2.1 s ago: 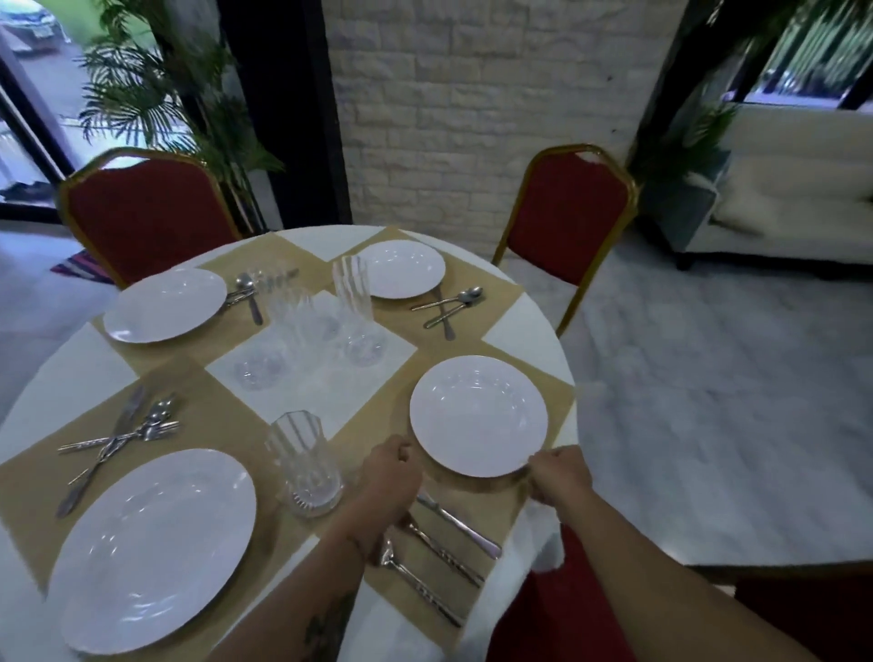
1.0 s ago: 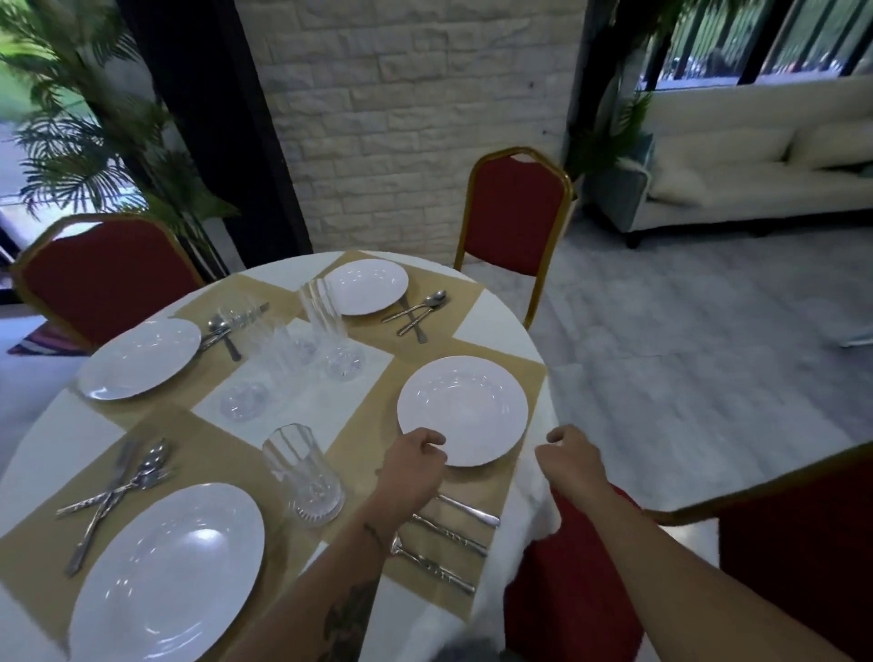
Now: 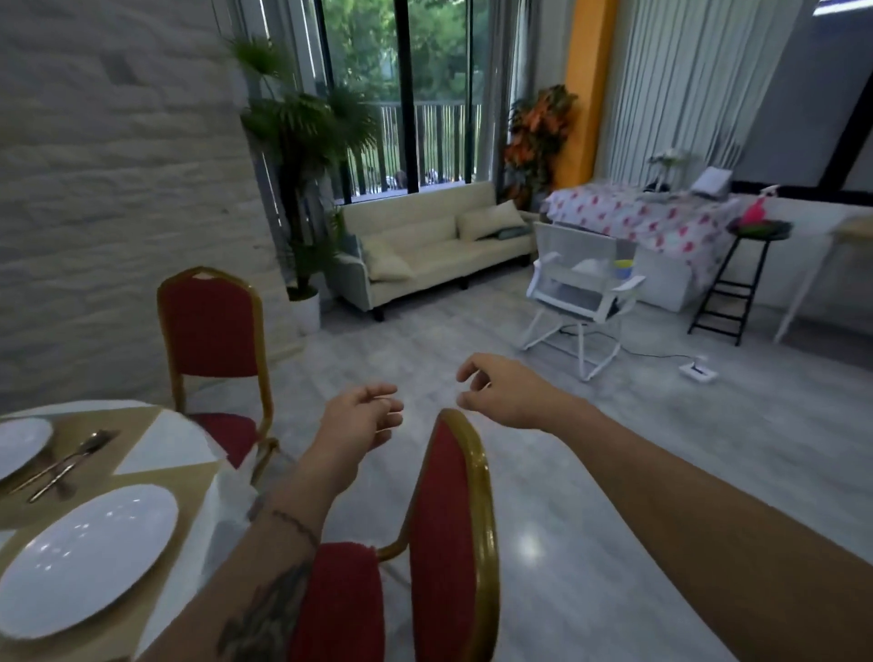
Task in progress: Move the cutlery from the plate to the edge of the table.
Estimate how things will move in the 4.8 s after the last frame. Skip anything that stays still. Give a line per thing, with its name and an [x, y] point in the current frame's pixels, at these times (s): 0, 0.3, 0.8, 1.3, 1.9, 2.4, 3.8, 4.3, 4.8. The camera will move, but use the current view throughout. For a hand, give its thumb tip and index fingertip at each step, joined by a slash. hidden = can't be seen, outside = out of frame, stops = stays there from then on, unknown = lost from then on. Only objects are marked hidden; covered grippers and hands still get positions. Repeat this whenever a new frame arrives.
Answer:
silver spoon: [71, 457] [71, 457] [71, 457] [71, 457] [71, 457] [71, 457] [81, 440] [112, 429] [105, 429]
left hand: [384, 401]/[394, 391] [454, 370]/[456, 364] [397, 329]/[397, 326] [359, 328]/[360, 320] [236, 357]/[228, 359] [139, 411]/[126, 421] [86, 468]/[85, 469] [128, 424]/[136, 420] [135, 421]/[141, 407]
right hand: [453, 394]/[458, 381] [511, 357]/[510, 347] [456, 311]/[449, 305] [383, 297]/[372, 295] [261, 329]/[246, 331] [147, 385]/[128, 395] [93, 413]/[90, 418] [97, 414]/[90, 423] [109, 418]/[111, 410]

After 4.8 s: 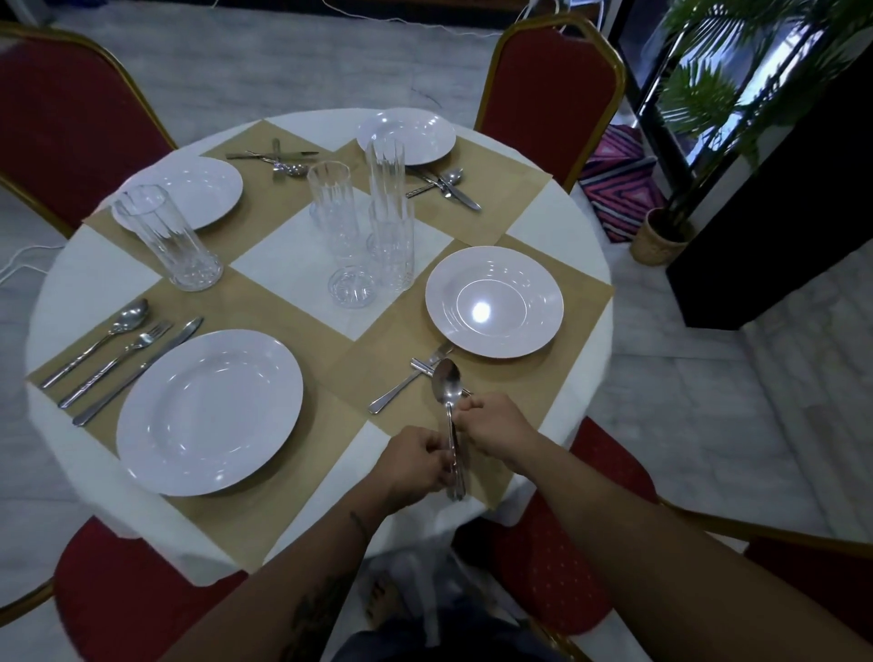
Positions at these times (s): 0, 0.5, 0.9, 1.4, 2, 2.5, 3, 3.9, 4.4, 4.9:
silver spoon: [452, 416] [459, 445] stops
silver fork: [428, 370] [428, 370] [428, 370] [469, 378] [451, 366] [448, 363] [448, 363] [447, 382] [466, 331] [478, 413]
silver table knife: [411, 379] [417, 373] [420, 371] [406, 356] [402, 377] [480, 378] [523, 393] [487, 366] [490, 374] [494, 384]
left hand: [442, 457]/[453, 470] [386, 408]/[391, 397] [393, 394]/[388, 386] [383, 406]/[377, 396] [390, 427]/[394, 425] [442, 421]/[445, 424] [427, 401]/[422, 386] [429, 387]/[439, 369] [474, 331]/[468, 334] [425, 402]/[414, 379]
right hand: [460, 423]/[459, 427] [471, 434]/[474, 440] [492, 409]/[492, 398] [498, 420]/[502, 409] [471, 407]/[454, 400] [469, 388]/[465, 401] [553, 414]/[543, 422] [510, 387]/[509, 387] [491, 363]/[479, 361] [513, 424]/[511, 430]

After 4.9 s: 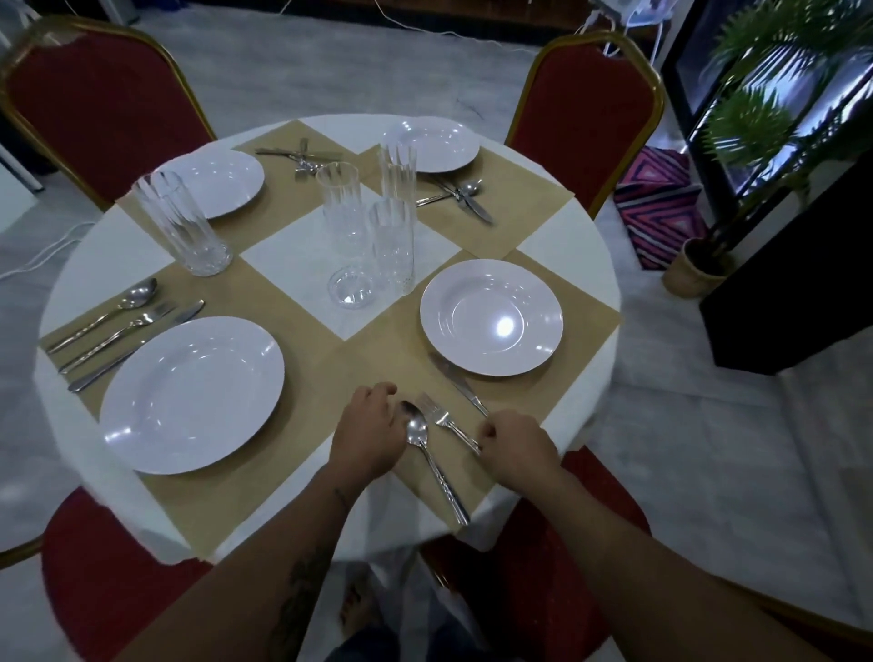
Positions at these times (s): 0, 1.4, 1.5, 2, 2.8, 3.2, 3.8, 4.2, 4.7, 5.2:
silver fork: [456, 429] [454, 434] [457, 437] [462, 450] [453, 444] [448, 439] stops
silver table knife: [464, 389] [464, 389] [464, 389] [465, 413] [463, 411] [454, 402] [455, 403] [460, 407] stops
left hand: [401, 411]/[395, 386] [389, 416]/[385, 402] [424, 420]/[430, 404] [452, 441]/[460, 428] [437, 436]/[447, 419] [368, 422]/[366, 402] [365, 432]/[372, 421] [367, 426]/[372, 423] stops
right hand: [488, 446]/[486, 452] [505, 446]/[496, 433] [510, 439]/[501, 425] [515, 451]/[503, 436] [519, 439]/[511, 433] [469, 456]/[468, 443] [472, 456]/[479, 453] [506, 457]/[505, 442] stops

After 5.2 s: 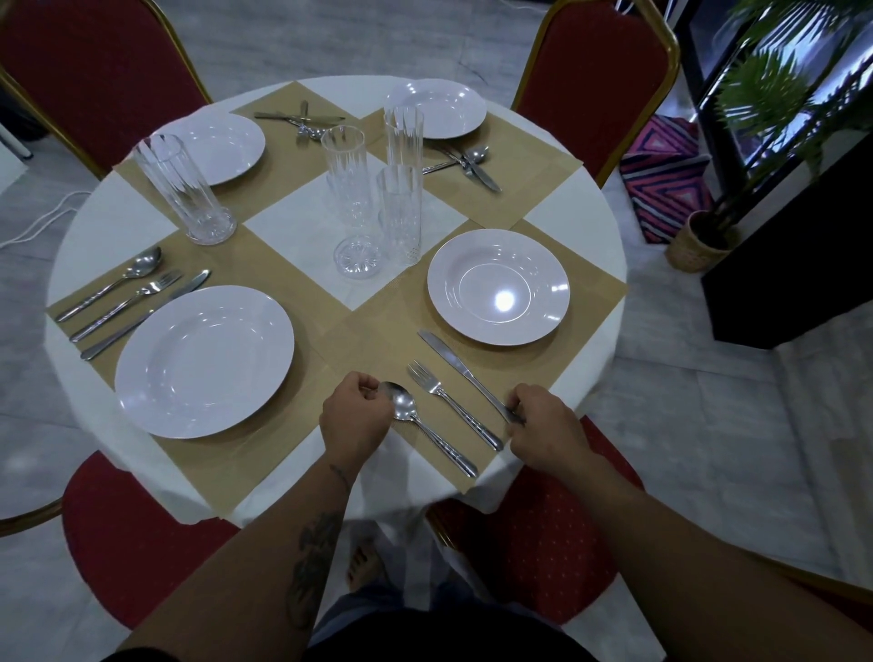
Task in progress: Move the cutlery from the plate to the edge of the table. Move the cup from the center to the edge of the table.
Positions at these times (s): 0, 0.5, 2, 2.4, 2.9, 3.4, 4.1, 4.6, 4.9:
white plate: [498, 287] [498, 287] [502, 285] [526, 284] [533, 307] [531, 301] stops
left hand: [380, 391]/[379, 387] [378, 392]/[379, 388] [452, 313]/[432, 287] [482, 341]/[466, 302] [482, 339]/[467, 310] [483, 333]/[470, 309] [379, 285]/[363, 267] [378, 275]/[357, 220] [371, 285]/[348, 225]
right hand: [516, 424]/[510, 412] [507, 416]/[510, 413] [554, 340]/[551, 332] [569, 336]/[568, 329] [582, 359]/[572, 353] [583, 357]/[571, 348] [475, 260]/[488, 234] [390, 222]/[425, 191] [395, 220]/[416, 209]

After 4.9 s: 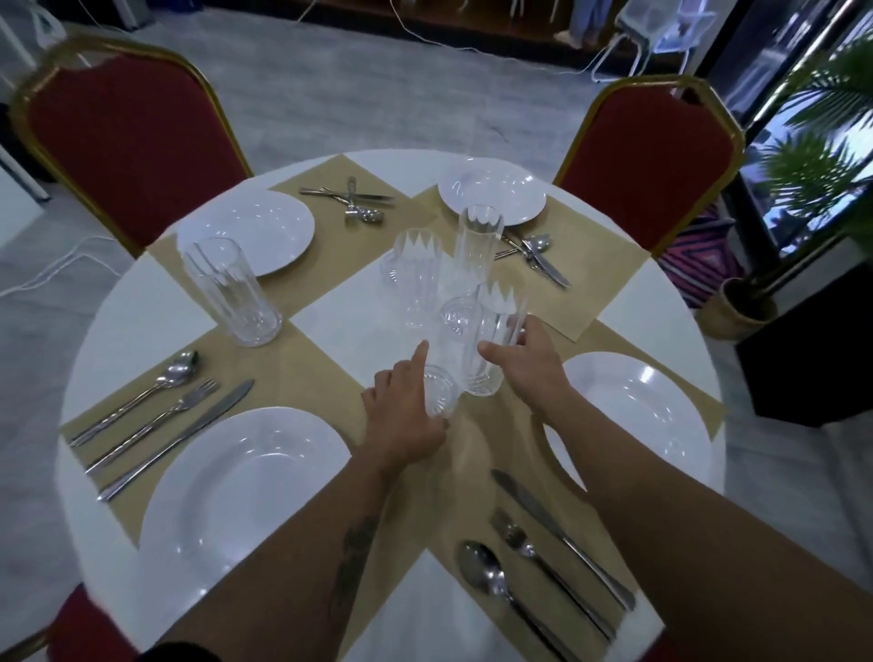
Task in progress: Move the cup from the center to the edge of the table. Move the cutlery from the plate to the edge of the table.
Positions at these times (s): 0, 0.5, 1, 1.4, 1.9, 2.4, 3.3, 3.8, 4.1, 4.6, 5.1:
tall clear glass: [491, 341] [477, 427] [431, 455] [425, 463] stops
clear glass coaster: [432, 392] [435, 493] [427, 494] [421, 493] [420, 484] stops
left hand: [445, 414]/[419, 341] [467, 508]/[406, 438] [450, 501]/[401, 454] [435, 514]/[393, 465] [427, 596]/[425, 563] outside/[543, 641] outside outside outside outside [808, 302]/[822, 289]
right hand: [480, 343]/[499, 326] [471, 432]/[482, 405] [434, 494]/[439, 446] [436, 501]/[436, 435] [539, 549]/[524, 509] outside unknown

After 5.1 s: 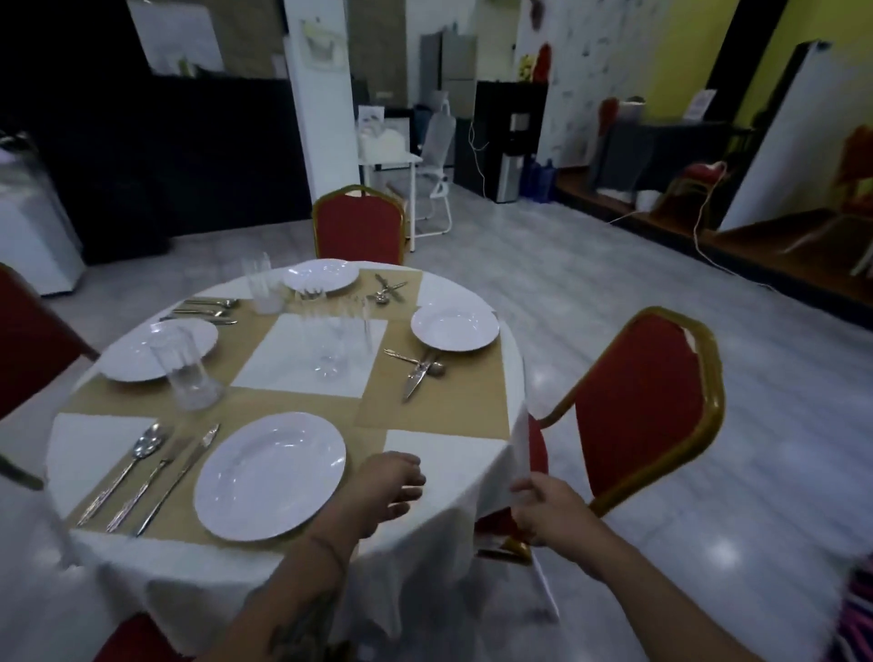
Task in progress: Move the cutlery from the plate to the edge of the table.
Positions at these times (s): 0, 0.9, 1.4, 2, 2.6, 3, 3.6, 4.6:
silver spoon: [417, 363] [425, 359] [428, 378] [423, 390] [417, 385] [428, 378] [458, 405] [461, 405]
silver fork: [416, 374] [421, 360] [423, 377] [406, 384] [410, 409] [428, 410] [411, 411] [466, 375]
silver table knife: [417, 378] [430, 362] [428, 372] [411, 379] [411, 412] [419, 397] [408, 413] [419, 394]
left hand: [422, 481]/[424, 469] [435, 354]/[426, 352] [426, 386]/[432, 369] [415, 395]/[419, 389] [417, 385]/[415, 386] [427, 375]/[413, 373] [415, 394]/[413, 392] [426, 381]/[429, 381]
right hand: [521, 514]/[507, 490] [495, 350]/[493, 347] [485, 344]/[481, 343] [491, 361]/[486, 357] [475, 382]/[469, 380] [438, 389]/[437, 388] [477, 403]/[470, 413] [471, 361]/[472, 358]

